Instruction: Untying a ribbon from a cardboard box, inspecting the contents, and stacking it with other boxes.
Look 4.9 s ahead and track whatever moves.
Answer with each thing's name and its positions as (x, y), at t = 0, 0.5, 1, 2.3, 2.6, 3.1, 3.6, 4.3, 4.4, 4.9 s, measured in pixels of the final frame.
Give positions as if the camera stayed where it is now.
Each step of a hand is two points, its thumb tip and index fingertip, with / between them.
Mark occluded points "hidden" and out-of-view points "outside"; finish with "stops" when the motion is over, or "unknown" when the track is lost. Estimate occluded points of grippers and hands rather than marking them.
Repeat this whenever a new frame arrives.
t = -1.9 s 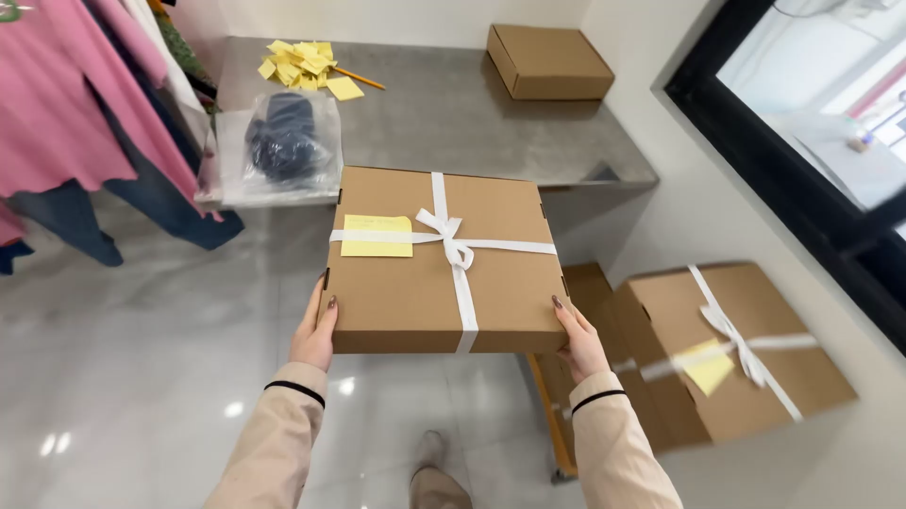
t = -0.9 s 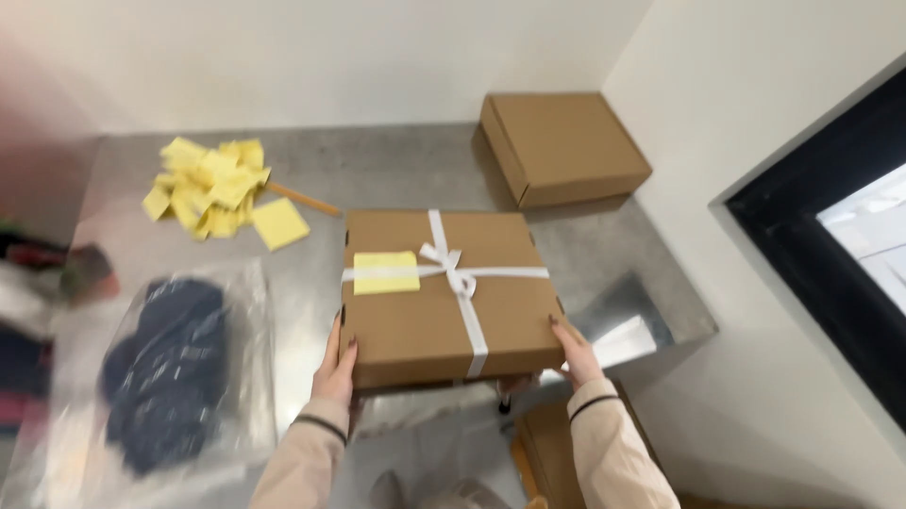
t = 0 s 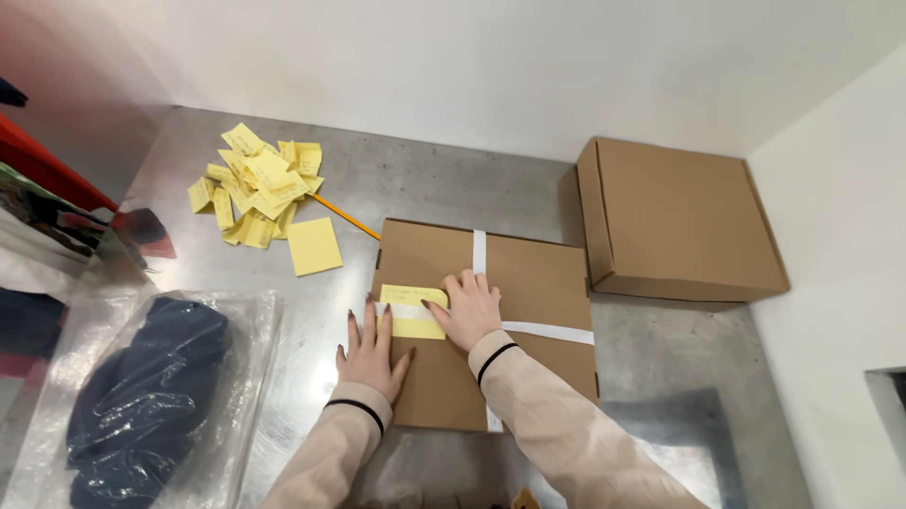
yellow handwritten note: (412, 311) (409, 303) (362, 290) (219, 166) stops
yellow sticky note pad: (314, 246) (314, 246) (314, 246) (314, 246) (303, 231) (271, 221) (220, 180) stops
orange pencil: (345, 216) (345, 216) (345, 216) (345, 216) (345, 216) (345, 216) (350, 223) (343, 223) (338, 226) (322, 193)
left hand: (411, 352)/(385, 309) (407, 347)/(384, 305) (337, 291)/(340, 294) (269, 216)/(241, 204) (347, 252)/(315, 227) (309, 262)/(301, 236) (341, 220)/(348, 216) (344, 218)/(341, 216) (341, 217)/(339, 218) (308, 186)/(311, 191)
right hand: (427, 302)/(447, 294) (433, 282)/(440, 286) (384, 260)/(384, 259) (363, 235)/(359, 232) (358, 241)/(353, 235) (362, 237)/(357, 232) (363, 233)/(355, 234) (358, 233)/(353, 229) (358, 232)/(353, 229) (350, 227)/(343, 221)

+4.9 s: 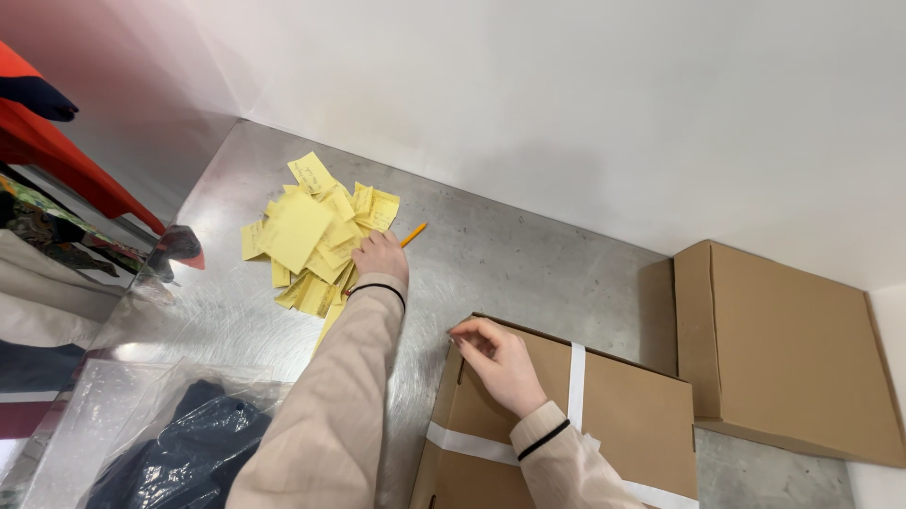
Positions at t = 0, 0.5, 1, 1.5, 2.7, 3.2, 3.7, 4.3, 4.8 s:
yellow handwritten note: (296, 232) (273, 241) (271, 240) (282, 207) (271, 181) stops
pile of yellow paper notes: (324, 233) (319, 226) (322, 224) (336, 208) (343, 199) (342, 196) (340, 193) (338, 175) (341, 175)
left hand: (386, 243)/(387, 248) (348, 314)/(298, 253) (321, 301)/(295, 255) (330, 258)/(311, 220) (331, 279)/(335, 278) (307, 212)/(311, 224) (354, 221)/(321, 190) (361, 210)/(358, 174) (351, 241)/(363, 226)

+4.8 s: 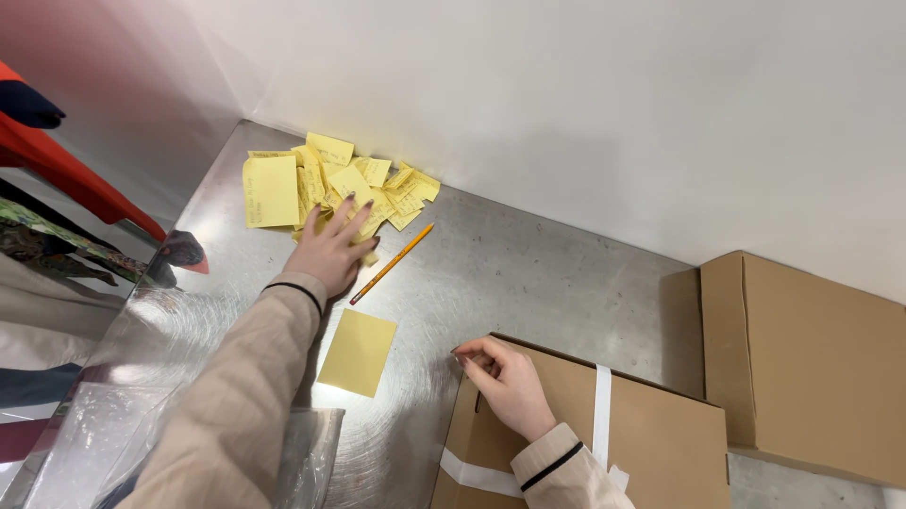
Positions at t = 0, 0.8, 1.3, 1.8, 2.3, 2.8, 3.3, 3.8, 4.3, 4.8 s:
flat brown cardboard box: (590, 450) (590, 450) (590, 450) (590, 450) (590, 450) (590, 450) (568, 480) (564, 486) outside outside
white ribbon: (604, 467) (604, 467) (604, 467) (604, 467) (604, 467) (604, 467) (585, 480) (570, 468) (530, 464) (521, 438)
yellow sticky note pad: (357, 352) (357, 352) (364, 357) (348, 341) (287, 280) (282, 295) stops
left hand: (360, 261)/(373, 244) (349, 342)/(330, 314) (386, 388)/(330, 365) (351, 343)/(330, 342) (276, 291)/(243, 283) (421, 376)/(388, 351) outside/(505, 483) outside/(484, 485) outside/(439, 490) outside
right hand: (470, 363)/(455, 360) (462, 392)/(452, 381) (474, 434)/(464, 425) (474, 428)/(466, 419) (485, 432)/(477, 420) (595, 451)/(584, 432) outside outside outside (552, 477)/(556, 477)

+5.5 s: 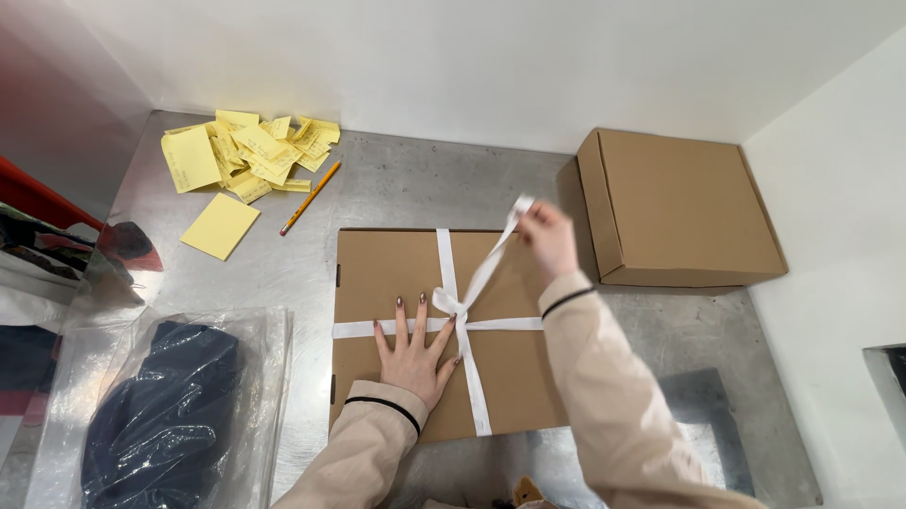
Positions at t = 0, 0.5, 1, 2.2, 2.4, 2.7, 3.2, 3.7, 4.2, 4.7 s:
white ribbon: (463, 310) (467, 317) (466, 313) (464, 317) (468, 320) stops
left hand: (457, 356)/(455, 319) (459, 356)/(455, 316) (457, 357)/(450, 316) (448, 334)/(443, 310) (454, 323)/(452, 313) (452, 323)/(452, 320) (448, 322)/(452, 324) (456, 329)/(457, 322) stops
right hand: (518, 216)/(518, 220) (487, 270)/(493, 254) (471, 273)/(472, 272) (474, 315)/(476, 314) (478, 322)/(482, 325) (474, 341)/(478, 341) (468, 400)/(473, 412) (485, 333)/(485, 321) (477, 335)/(477, 329) (478, 336)/(478, 331)

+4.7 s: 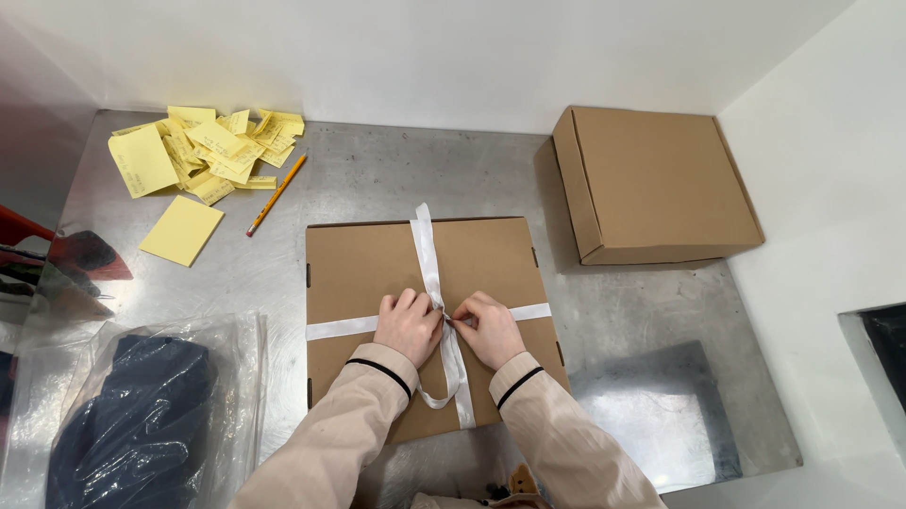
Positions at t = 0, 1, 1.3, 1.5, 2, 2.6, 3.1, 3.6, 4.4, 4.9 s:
left hand: (438, 317)/(440, 313) (438, 311)/(440, 312) (440, 308)/(440, 312) (440, 307)/(440, 312) (440, 306)/(440, 313) (440, 311)/(438, 316) (430, 309)/(432, 314) (441, 318)/(436, 307) (421, 309)/(412, 301) (328, 267)/(318, 247)
right hand: (458, 324)/(457, 319) (455, 323)/(457, 315) (457, 317)/(453, 308) (455, 317)/(450, 311) (453, 317)/(452, 316) (454, 317)/(452, 314) (479, 317)/(476, 313) (465, 316)/(462, 311) (495, 311)/(492, 302) (575, 270)/(570, 264)

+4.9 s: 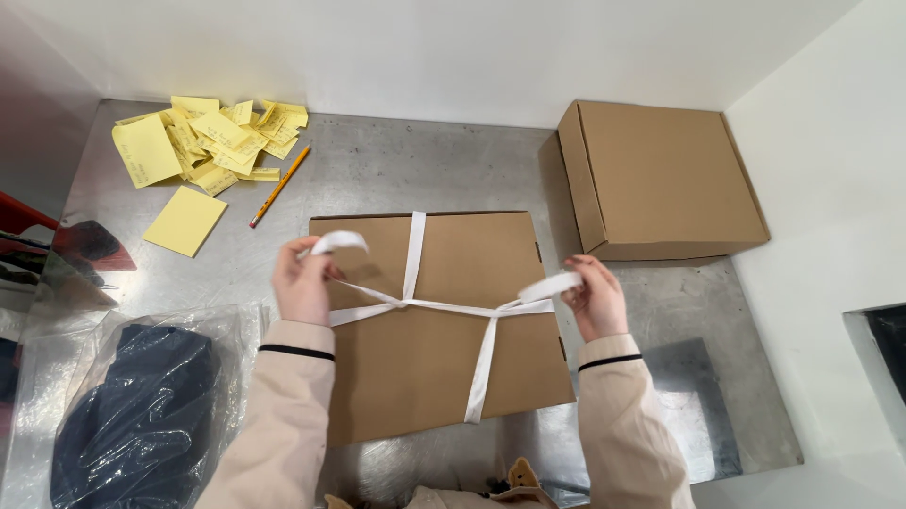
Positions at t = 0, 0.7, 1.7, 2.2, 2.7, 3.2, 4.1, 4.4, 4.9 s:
white ribbon: (450, 307) (459, 316) (478, 312) (452, 320) (455, 319) (447, 280) (469, 259) (441, 252) (426, 243)
left hand: (328, 259)/(318, 239) (414, 296)/(383, 287) (433, 204)/(413, 181) (433, 332)/(420, 323) (425, 333)/(414, 333) (355, 334)/(355, 350) (498, 290)/(489, 272) (472, 262)/(484, 291) (449, 228)/(475, 253)
right hand: (577, 266)/(571, 259) (507, 290)/(511, 281) (507, 352)/(504, 344) (651, 364)/(645, 344) (495, 356)/(502, 300) (557, 230)/(543, 260) (424, 189)/(405, 220) (489, 253)/(465, 247) (523, 244)/(508, 288)

